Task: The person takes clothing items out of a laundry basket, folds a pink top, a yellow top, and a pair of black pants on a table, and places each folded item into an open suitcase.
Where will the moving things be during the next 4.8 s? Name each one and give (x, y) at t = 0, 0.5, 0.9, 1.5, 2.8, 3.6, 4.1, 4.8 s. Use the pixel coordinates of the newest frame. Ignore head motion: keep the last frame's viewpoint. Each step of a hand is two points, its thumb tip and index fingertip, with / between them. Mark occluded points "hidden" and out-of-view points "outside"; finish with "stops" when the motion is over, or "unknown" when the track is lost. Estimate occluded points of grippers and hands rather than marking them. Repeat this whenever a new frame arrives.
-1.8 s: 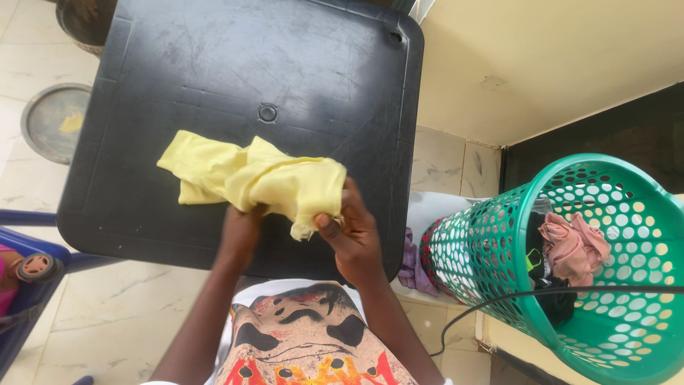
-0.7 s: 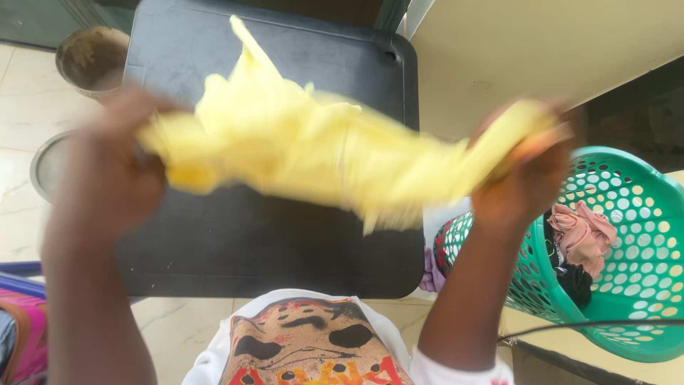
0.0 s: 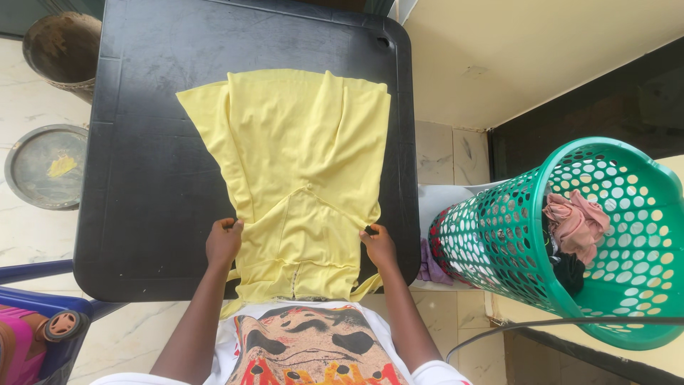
yellow sleeveless dress: (301, 176) (303, 166) (291, 166) (302, 163) (279, 184) (251, 150) (207, 171) (256, 72)
left hand: (242, 222)/(231, 223) (280, 223)/(281, 232) (251, 203)/(262, 179) (166, 143)/(159, 147) (167, 268)/(171, 251) (91, 156)/(112, 136) (67, 254)/(78, 216) outside
right hand: (360, 232)/(372, 227) (279, 243)/(292, 226) (277, 234)/(267, 232) (404, 171)/(395, 166) (390, 227)/(385, 217) (400, 163)/(402, 153) (408, 198)/(412, 185) (458, 18)/(440, 6)

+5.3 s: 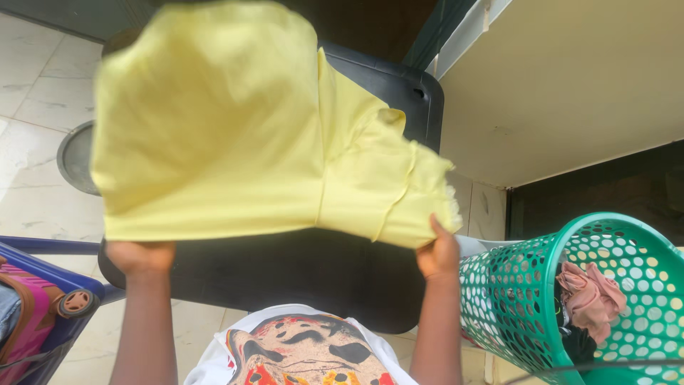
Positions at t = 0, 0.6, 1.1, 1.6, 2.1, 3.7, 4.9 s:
yellow sleeveless dress: (262, 144) (305, 191) (320, 190) (322, 190) (322, 202) (303, 200) (376, 96)
left hand: (109, 207)/(122, 175) (315, 266)/(308, 234) (394, 277)/(395, 270) (392, 298)/(399, 267) (415, 286)/(422, 274) (306, 264)/(304, 266) (225, 89)/(249, 92)
right hand: (434, 215)/(433, 201) (385, 286)/(391, 279) (435, 280)/(445, 260) (447, 316)/(448, 304) (435, 221)/(447, 214) (388, 166)/(391, 165) (497, 167)/(486, 147)

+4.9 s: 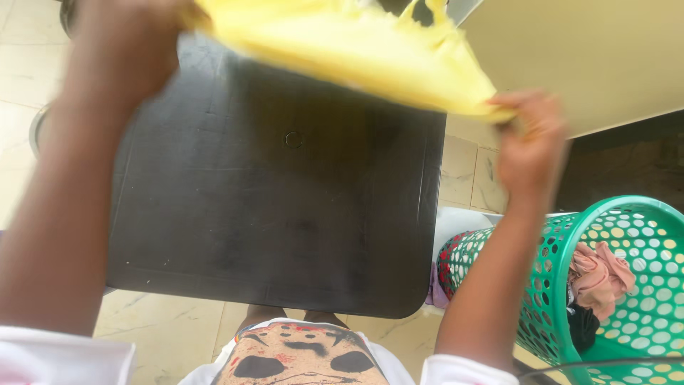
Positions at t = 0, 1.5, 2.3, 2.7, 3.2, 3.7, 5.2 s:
yellow sleeveless dress: (358, 51) (285, 182) (303, 194) (306, 192) (310, 192) (313, 190) (285, 171)
left hand: (173, 47)/(203, 51) (345, 302)/(352, 285) (353, 287)/(351, 282) (350, 286)/(348, 281) (347, 292)/(347, 286) (361, 286)/(358, 282) (169, 170)/(164, 171)
right hand: (498, 132)/(487, 109) (370, 273)/(352, 285) (379, 254)/(372, 248) (414, 242)/(413, 233) (466, 232)/(451, 224) (471, 177)/(467, 170) (193, 163)/(200, 149)

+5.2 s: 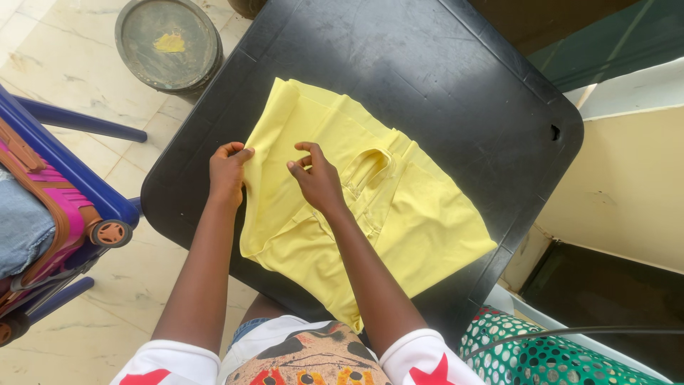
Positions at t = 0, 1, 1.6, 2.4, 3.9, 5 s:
yellow sleeveless dress: (363, 203) (361, 195) (374, 206) (385, 224) (352, 203) (359, 195)
left hand: (254, 149)/(247, 146) (286, 259)/(302, 244) (295, 276)/(314, 257) (374, 356)/(390, 327) (288, 281)/(300, 274) (322, 178)/(309, 166)
right hand: (288, 163)/(298, 148) (375, 145)/(379, 139) (409, 180)/(428, 172) (452, 277)/(478, 286) (325, 141)/(339, 133) (317, 157)/(347, 136)

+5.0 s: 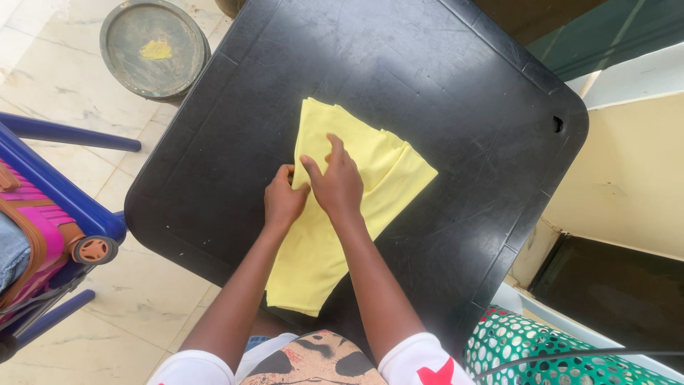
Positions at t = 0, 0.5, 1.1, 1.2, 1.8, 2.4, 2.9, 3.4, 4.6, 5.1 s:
yellow sleeveless dress: (347, 198) (357, 210) (365, 217) (362, 222) (370, 227) (374, 235) (385, 222) (395, 207) (394, 262) (312, 378)
left hand: (309, 182)/(294, 169) (318, 237)/(314, 207) (300, 270)/(302, 251) (300, 274)/(293, 252) (304, 297)/(300, 296) (298, 291)/(325, 270) (354, 262)/(361, 228) (376, 194)/(366, 193) (386, 246)/(397, 218) (303, 355)/(313, 309)
right hand: (300, 161)/(330, 137) (379, 155)/(385, 145) (407, 170)/(417, 157) (395, 180)/(408, 159) (347, 307)/(313, 286) (330, 317)/(328, 288) (399, 227)/(392, 215) (396, 229)/(420, 208) (427, 282)/(419, 232) (340, 384)/(341, 315)

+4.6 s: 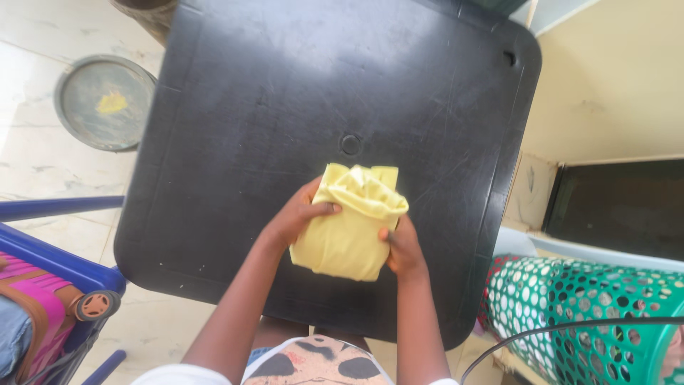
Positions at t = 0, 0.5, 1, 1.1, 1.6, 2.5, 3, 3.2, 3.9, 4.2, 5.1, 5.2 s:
yellow sleeveless dress: (351, 222) outside outside outside outside outside outside outside outside outside outside outside
left hand: (337, 209)/(346, 182) (270, 320)/(276, 279) outside outside outside outside outside outside outside outside outside outside
right hand: (381, 231)/(373, 191) (312, 339)/(306, 280) outside outside outside outside outside outside outside outside outside outside

